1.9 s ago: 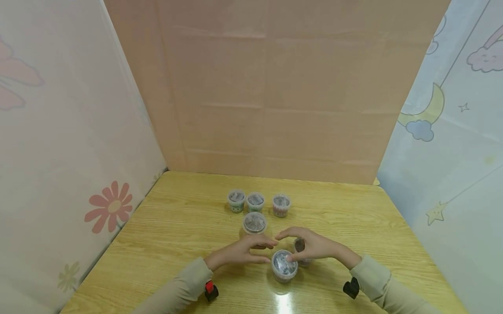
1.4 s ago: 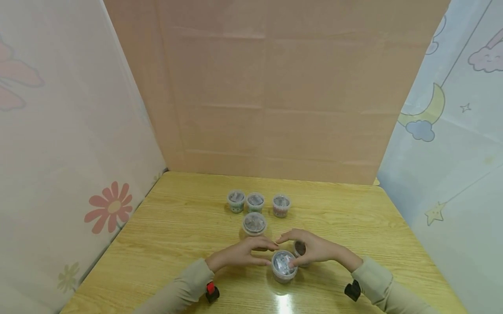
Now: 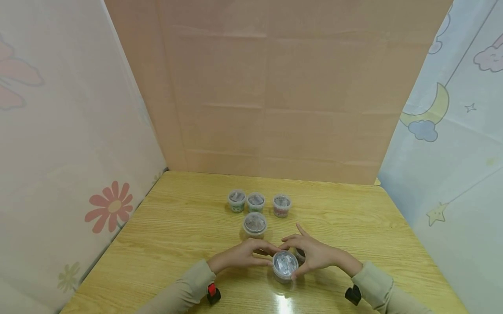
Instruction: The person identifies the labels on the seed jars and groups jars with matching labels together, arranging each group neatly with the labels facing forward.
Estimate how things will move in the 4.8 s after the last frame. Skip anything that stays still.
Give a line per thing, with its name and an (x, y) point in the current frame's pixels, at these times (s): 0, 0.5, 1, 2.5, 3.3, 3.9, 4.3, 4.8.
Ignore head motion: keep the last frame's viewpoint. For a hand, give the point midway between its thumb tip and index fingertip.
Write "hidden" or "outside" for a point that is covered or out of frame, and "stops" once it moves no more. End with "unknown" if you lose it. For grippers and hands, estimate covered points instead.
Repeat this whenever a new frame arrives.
clear seed jar with purple label: (285, 265) (284, 261) (283, 252) (278, 241) (279, 233) (279, 230) (280, 228) (281, 224)
left hand: (280, 262) (279, 255) (278, 245) (279, 239) (279, 230) (279, 225) (280, 223) (281, 219)
right hand: (289, 268) (289, 260) (287, 249) (284, 238) (288, 230) (288, 228) (289, 225) (291, 222)

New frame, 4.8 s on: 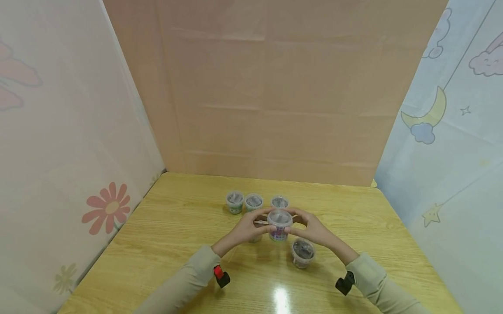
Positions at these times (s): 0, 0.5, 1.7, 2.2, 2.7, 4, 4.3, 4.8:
clear seed jar with purple label: (279, 225) (281, 222) (288, 217) (290, 215) (292, 215) (295, 214) stops
left hand: (279, 220) (280, 217) (288, 213) (290, 213) (293, 214) (297, 212) stops
right hand: (288, 222) (290, 219) (298, 215) (300, 214) (302, 215) (305, 213) stops

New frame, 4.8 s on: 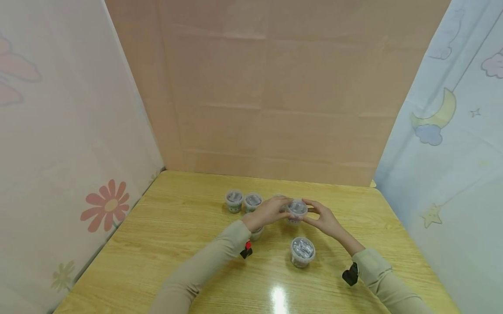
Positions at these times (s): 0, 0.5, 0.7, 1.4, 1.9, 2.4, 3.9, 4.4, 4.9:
right hand: (307, 211) (308, 210) (308, 209) (309, 209) (309, 208) (309, 209) (313, 210) (316, 211) (316, 215)

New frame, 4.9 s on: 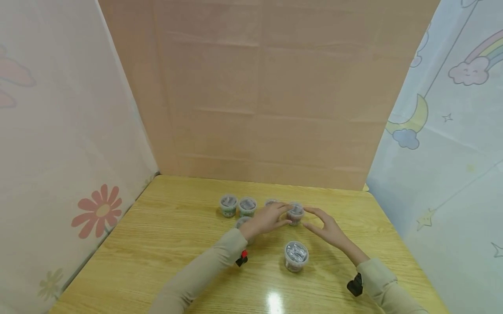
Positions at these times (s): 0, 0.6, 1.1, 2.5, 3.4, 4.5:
left hand: (297, 217) (298, 224) (300, 227) (302, 246) (299, 256) (297, 246)
right hand: (310, 218) (309, 224) (308, 227) (305, 243) (305, 255) (303, 248)

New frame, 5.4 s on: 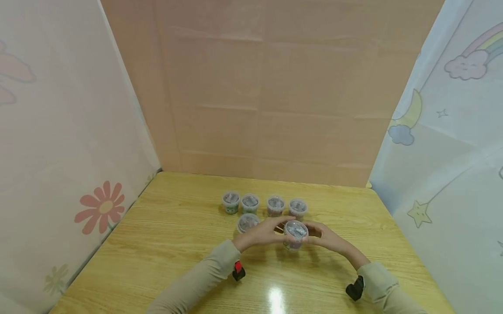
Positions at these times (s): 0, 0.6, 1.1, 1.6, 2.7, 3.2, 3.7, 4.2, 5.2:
clear seed jar with purple label: (296, 235) (295, 231) (295, 229) (295, 227) (293, 227) (292, 225) (291, 224) (287, 224) (280, 224)
left hand: (300, 231) (298, 225) (295, 221) (298, 223) (295, 221) (293, 219) (291, 218) (290, 219) (282, 221)
right hand: (304, 235) (307, 226) (308, 225) (305, 224) (304, 223) (304, 221) (304, 220) (300, 222) (292, 223)

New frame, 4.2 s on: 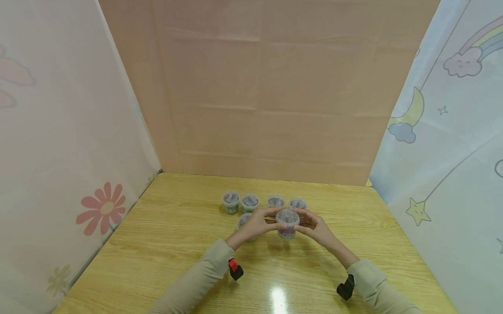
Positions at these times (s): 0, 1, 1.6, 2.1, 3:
clear seed jar with purple label: (287, 223) (280, 224) (278, 225) stops
left hand: (290, 219) (282, 221) (280, 224) unknown
right hand: (300, 221) (292, 222) (289, 224) stops

